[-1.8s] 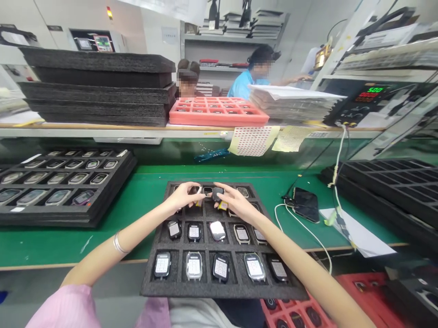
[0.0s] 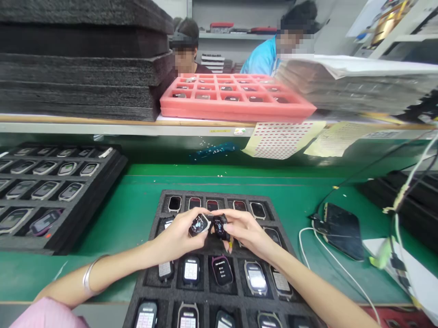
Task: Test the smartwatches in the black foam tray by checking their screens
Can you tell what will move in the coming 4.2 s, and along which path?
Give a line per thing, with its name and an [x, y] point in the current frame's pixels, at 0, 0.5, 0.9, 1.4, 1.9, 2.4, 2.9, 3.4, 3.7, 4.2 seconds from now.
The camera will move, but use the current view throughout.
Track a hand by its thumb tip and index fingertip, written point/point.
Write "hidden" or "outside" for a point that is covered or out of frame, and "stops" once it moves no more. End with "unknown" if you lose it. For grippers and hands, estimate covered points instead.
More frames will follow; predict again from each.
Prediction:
silver smartwatch: [199, 224] [194, 220] [196, 225] [194, 221] [196, 221] [196, 221] [191, 222] [192, 224] stops
left hand: [205, 230]/[212, 214] [201, 229]/[208, 213] [202, 231]/[209, 214] [206, 229]/[205, 208] [196, 217]/[202, 208] [196, 225]/[203, 209] [200, 229]/[200, 218] [198, 233]/[203, 218] [198, 233]/[204, 219] [198, 235]/[206, 220]
right hand: [223, 225]/[211, 212] [221, 224]/[210, 212] [223, 226]/[212, 214] [224, 222]/[209, 205] [217, 232]/[215, 202] [218, 231]/[215, 202] [219, 222]/[212, 202] [221, 223]/[211, 210] [220, 226]/[212, 212] [219, 230]/[210, 216]

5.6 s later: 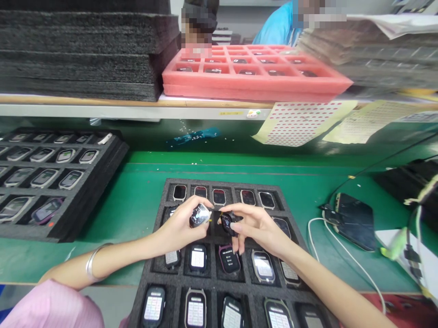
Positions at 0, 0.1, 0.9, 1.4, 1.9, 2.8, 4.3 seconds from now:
black smartwatch: [229, 223] [229, 221] [233, 215] [226, 212] [229, 215] [236, 214] [230, 222]
left hand: [205, 223]/[212, 209] [209, 223]/[211, 207] [207, 213]/[212, 202] [209, 221]/[208, 208] stops
right hand: [231, 224]/[221, 211] [232, 221]/[221, 208] [236, 210]/[227, 200] [232, 215]/[221, 197] [234, 218]/[222, 199] [238, 214]/[227, 198] [235, 223]/[219, 205]

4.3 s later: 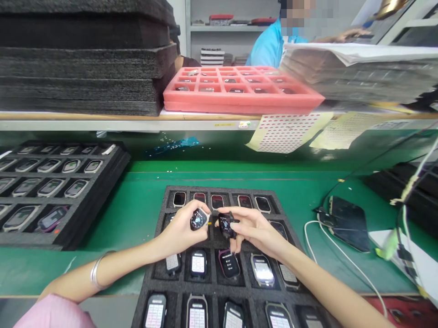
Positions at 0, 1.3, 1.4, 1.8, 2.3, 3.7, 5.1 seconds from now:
black smartwatch: [227, 224] [224, 213] [224, 214] [226, 218] [226, 221] [226, 225] [227, 217]
left hand: [206, 227]/[209, 215] [208, 224]/[206, 212] [207, 225]/[206, 215] [204, 227]/[206, 215] [203, 229]/[208, 216] [202, 230]/[206, 220] [207, 215]/[209, 207]
right hand: [231, 224]/[217, 209] [228, 217]/[218, 199] [228, 218]/[217, 201] [229, 221]/[217, 202] [229, 223]/[217, 206] [228, 230]/[215, 214] [228, 215]/[219, 205]

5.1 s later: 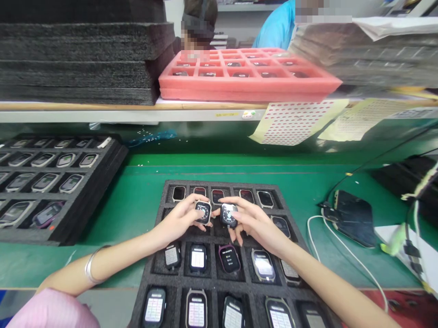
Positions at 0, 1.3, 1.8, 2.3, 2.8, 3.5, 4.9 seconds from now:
black smartwatch: [229, 214] [223, 214] [222, 229] stops
silver smartwatch: hidden hidden [250, 231] [250, 231] [263, 253] [268, 262] [243, 212]
silver smartwatch: [281, 226] [281, 226] [277, 230] [275, 234] [281, 252] [321, 261] [269, 218]
left hand: [207, 211]/[209, 202] [210, 209]/[207, 201] [208, 207]/[205, 201] [198, 227]/[202, 203] [255, 237]/[247, 240] [264, 251]/[247, 245] [242, 219]/[248, 206]
right hand: [230, 211]/[219, 200] [222, 226]/[216, 201] [241, 217]/[236, 202] [278, 218]/[276, 219] [268, 245]/[272, 241] [289, 251]/[293, 243] [274, 216]/[259, 200]

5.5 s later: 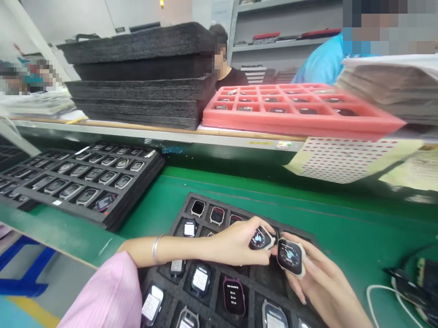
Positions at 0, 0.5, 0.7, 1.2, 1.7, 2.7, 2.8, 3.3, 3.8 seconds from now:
silver smartwatch: [261, 240] [264, 245] [267, 250] [265, 246] [268, 241] [262, 243] [263, 244] [254, 241] [245, 238]
silver smartwatch: [291, 256] [292, 260] [293, 263] [292, 264] [290, 257] [289, 258] [290, 258] [284, 251] [278, 243]
left hand: [271, 260]/[276, 236] [268, 259]/[276, 243] [266, 262]/[276, 248] [265, 258]/[274, 244] [271, 251]/[271, 230] [272, 263]/[273, 243] [272, 265]/[274, 244] unknown
right hand: [301, 253]/[285, 234] [301, 259]/[286, 239] [304, 263]/[285, 241] [302, 262]/[284, 241] [301, 255]/[284, 236] [299, 260]/[287, 244] [296, 256]/[284, 242] unknown

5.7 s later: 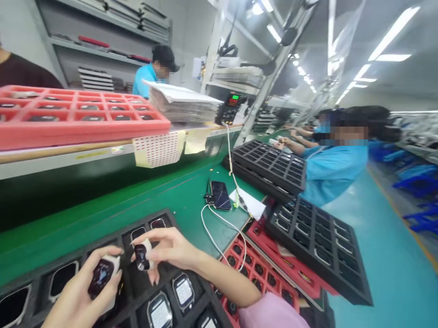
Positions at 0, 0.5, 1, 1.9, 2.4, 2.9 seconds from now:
silver smartwatch: [104, 276] [104, 277] [105, 279] [117, 255] [120, 257] [125, 260]
silver smartwatch: [142, 255] [147, 256] [145, 256] [148, 238] [153, 239] [168, 243]
right hand: [150, 258]/[132, 242] [155, 259]/[134, 242] [155, 257]/[133, 241] [147, 236]/[139, 220] [149, 255]/[145, 219] [163, 233]/[156, 223]

